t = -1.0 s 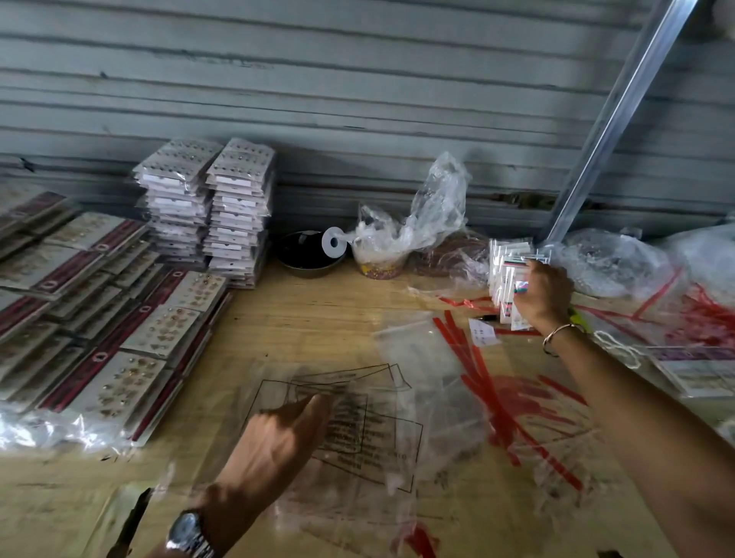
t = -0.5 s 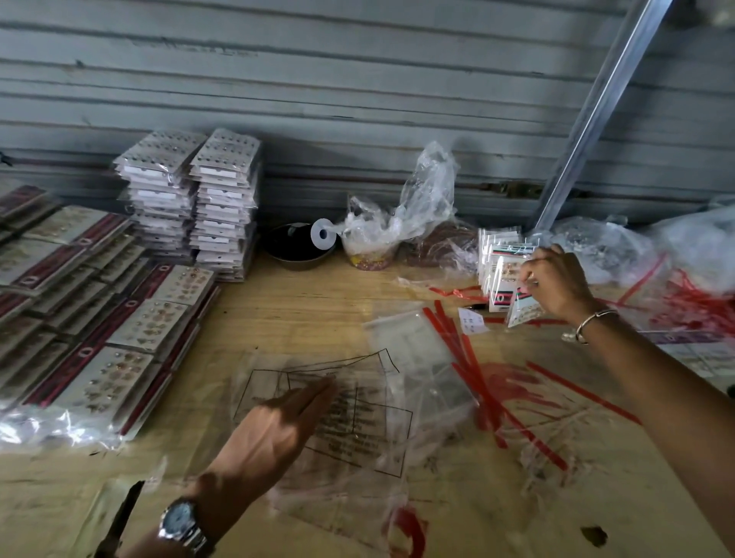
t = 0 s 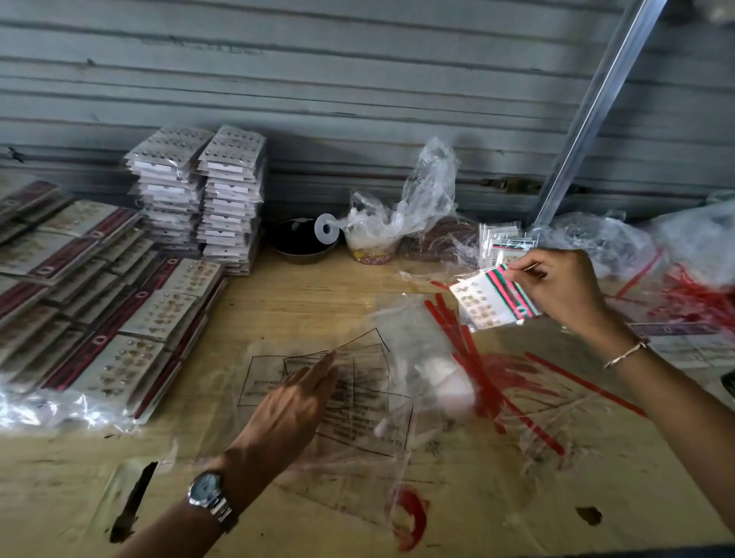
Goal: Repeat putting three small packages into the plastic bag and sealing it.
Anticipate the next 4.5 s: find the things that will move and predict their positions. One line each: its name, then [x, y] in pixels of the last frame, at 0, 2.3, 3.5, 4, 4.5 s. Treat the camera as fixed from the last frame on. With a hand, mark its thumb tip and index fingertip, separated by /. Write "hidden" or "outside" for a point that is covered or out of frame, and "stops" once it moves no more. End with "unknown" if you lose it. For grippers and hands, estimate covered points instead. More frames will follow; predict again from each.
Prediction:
clear plastic bag with printed warning: [350, 391] [348, 406] [345, 391] [352, 392] [341, 396]
small striped earring package: [494, 297] [288, 399] stops
small striped earring package: hidden [500, 285] [511, 278] [514, 290] [435, 369]
left hand: [318, 409]/[345, 363] [372, 399]/[366, 348] [357, 433]/[356, 383] [355, 419]/[355, 370] [362, 417]/[364, 386]
right hand: [506, 274]/[508, 271] [349, 407]/[334, 402] [524, 268]/[514, 242] [526, 291]/[528, 282] [467, 385]/[468, 377]

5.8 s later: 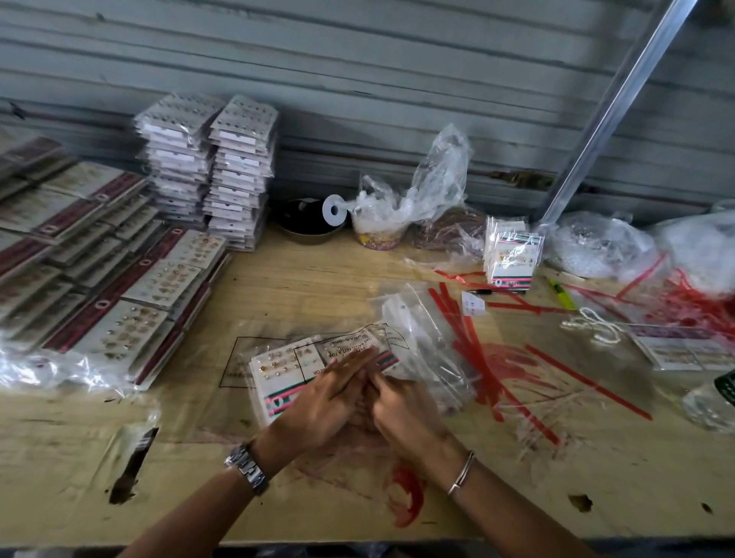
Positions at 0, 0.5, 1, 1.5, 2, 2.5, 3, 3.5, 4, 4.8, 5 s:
small striped earring package: [514, 261] [514, 261] [514, 261] [512, 260] [516, 263] [492, 304] [457, 388] [429, 403] [442, 354] stops
left hand: [365, 369]/[383, 344] [370, 371]/[396, 347] [364, 424]/[378, 378] [376, 415]/[377, 383] [379, 418]/[384, 377] [389, 392]/[394, 365] [395, 364]/[405, 349] [395, 353]/[412, 339] [394, 361]/[413, 340] [400, 366]/[413, 340] [396, 389]/[410, 341]
right hand: [370, 390]/[370, 374] [363, 398]/[359, 389] [486, 305]/[479, 291] [521, 256]/[518, 222] [532, 270]/[524, 255] [514, 324]/[505, 311] [474, 412]/[467, 399] [437, 427]/[433, 414] [436, 387]/[427, 372] [420, 391]/[430, 379] [415, 390]/[429, 374]

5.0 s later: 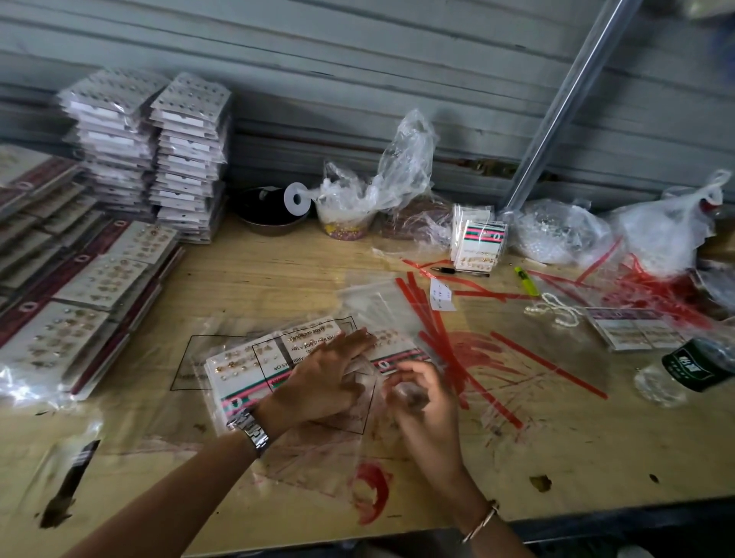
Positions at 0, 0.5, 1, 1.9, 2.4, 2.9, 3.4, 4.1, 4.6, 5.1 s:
clear plastic bag with printed warning: [324, 374] [322, 374] [323, 376] [322, 378] [322, 379] [323, 379] [323, 374] [323, 371] [316, 376] [306, 349]
small striped earring package: [249, 375] [249, 375] [249, 375] [249, 375] [249, 375] [249, 375] [249, 375] [249, 375] [258, 385] [237, 341]
small striped earring package: [316, 345] [316, 345] [316, 345] [316, 345] [316, 345] [316, 345] [316, 345] [316, 345] [325, 350] [320, 330]
small striped earring package: [396, 352] [394, 345] [394, 345] [394, 345] [394, 345] [394, 345] [394, 345] [394, 345] [353, 327] [366, 330]
left hand: [362, 383]/[376, 333] [366, 369]/[375, 333] [374, 364]/[377, 333] [372, 360]/[375, 333] [359, 359]/[377, 334] [377, 362]/[385, 330] [378, 367]/[395, 336] [347, 389]/[338, 336] [259, 441]/[237, 483] [175, 341]/[173, 353]
right hand: [379, 384]/[394, 367] [378, 383]/[391, 367] [380, 383]/[396, 365] [398, 391]/[402, 378] [403, 368]/[394, 391] [389, 355]/[380, 366] [399, 357]/[380, 364] [428, 351]/[417, 349] [411, 339]/[425, 355] [420, 305]/[409, 306]

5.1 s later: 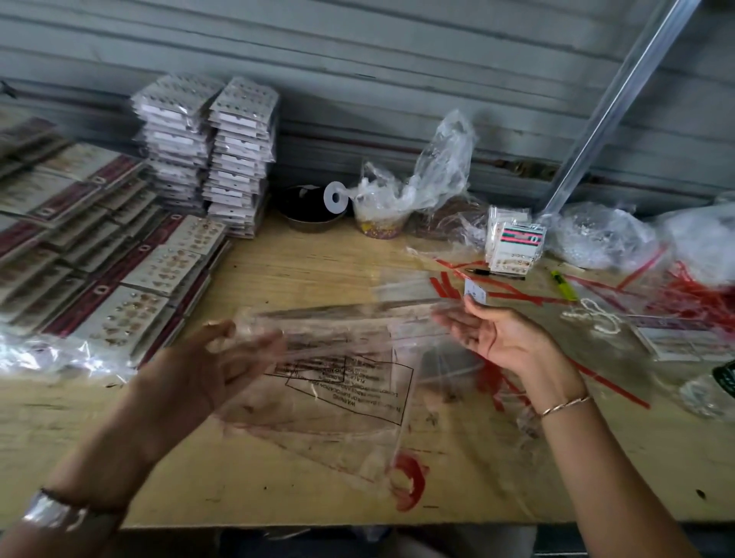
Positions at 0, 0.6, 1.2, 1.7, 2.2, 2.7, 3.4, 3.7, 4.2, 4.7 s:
clear plastic bag with printed warning: [350, 339] [346, 339] [342, 358] [338, 361] stops
small striped earring package: [287, 328] [266, 324] [280, 338] stops
small striped earring package: [362, 322] [342, 323] [343, 340] stops
small striped earring package: [425, 319] [406, 323] [399, 332] stops
left hand: [234, 324]/[235, 335] [202, 310]/[208, 323] [230, 373]/[233, 390] [233, 397]/[234, 421] [229, 397]/[216, 432] [240, 399]/[205, 450] [226, 410]/[201, 452] [223, 413]/[205, 452] [226, 404]/[210, 443] [227, 402]/[209, 446]
right hand: [459, 303]/[448, 304] [455, 318]/[460, 319] [441, 375]/[445, 384] [311, 392]/[309, 386] [222, 426]/[225, 416] [230, 418]/[230, 408] [265, 418]/[240, 414] [249, 416]/[237, 404] [226, 433]/[229, 426] [213, 432]/[223, 415]

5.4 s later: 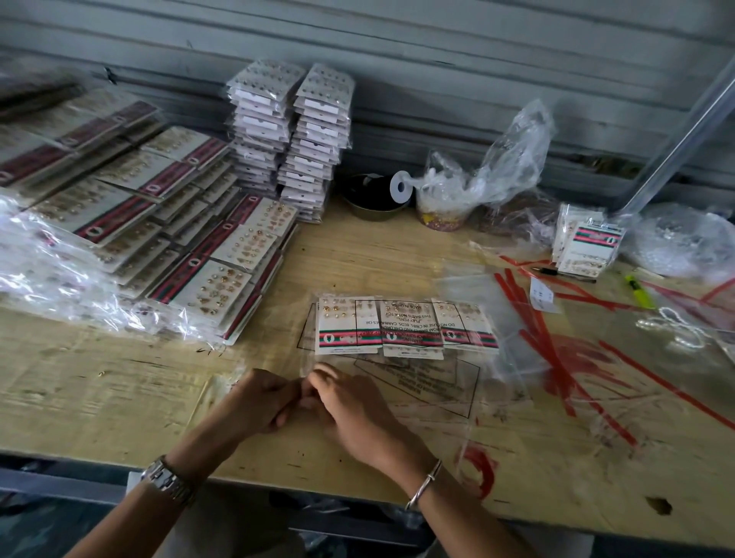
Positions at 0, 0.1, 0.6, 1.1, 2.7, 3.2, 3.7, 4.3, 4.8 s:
clear plastic bag with printed warning: [404, 351] [405, 350] [405, 350] [403, 349] [397, 354] [399, 352] [401, 345] [400, 338] [398, 335]
small striped earring package: [348, 326] [348, 326] [348, 326] [348, 326] [348, 326] [348, 326] [350, 316] [332, 322] [331, 313]
thin adhesive backing strip: hidden hidden hidden [348, 394] [688, 384] hidden hidden hidden hidden
left hand: [296, 384]/[287, 419] [299, 381]/[286, 420] [294, 382]/[280, 422] [298, 377]/[304, 404] [286, 379]/[277, 406] unknown
right hand: [319, 403]/[307, 393] [303, 394]/[304, 388] [335, 406]/[309, 392] [386, 385]/[385, 385] [707, 385]/[698, 384] [582, 355]/[576, 332] [522, 350]/[516, 344] [529, 297]/[524, 302] [517, 304]/[513, 299]

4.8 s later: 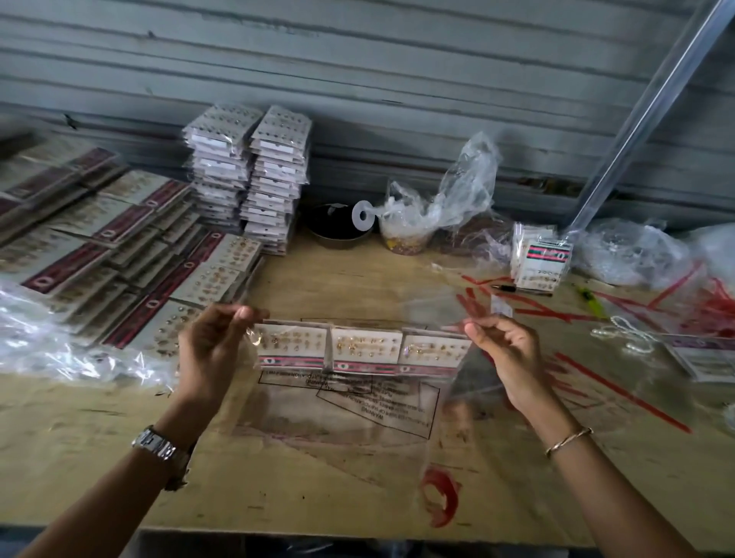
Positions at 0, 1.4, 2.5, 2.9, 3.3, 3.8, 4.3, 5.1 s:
clear plastic bag with printed warning: [361, 362] [363, 348] [362, 379] [358, 385] stops
small striped earring package: [292, 346] [302, 337] [294, 368] [293, 380] [293, 383] stops
small striped earring package: [365, 351] [367, 340] [367, 371] [363, 381] stops
small striped earring package: [434, 354] [429, 335] [434, 378] [426, 387] [429, 391] [426, 390] [423, 387] [420, 386]
left hand: [250, 313]/[257, 314] [269, 310]/[274, 313] [240, 335]/[249, 351] [240, 357]/[247, 367] [239, 354]/[244, 361] [241, 371]/[247, 392] [241, 369]/[250, 382] [245, 382]/[250, 411]
right hand: [467, 326]/[464, 321] [459, 324]/[454, 320] [472, 353]/[465, 354] [464, 366]/[460, 364] [476, 361]/[467, 369] [462, 376]/[459, 393] [465, 375]/[460, 389] [455, 389]/[455, 402]

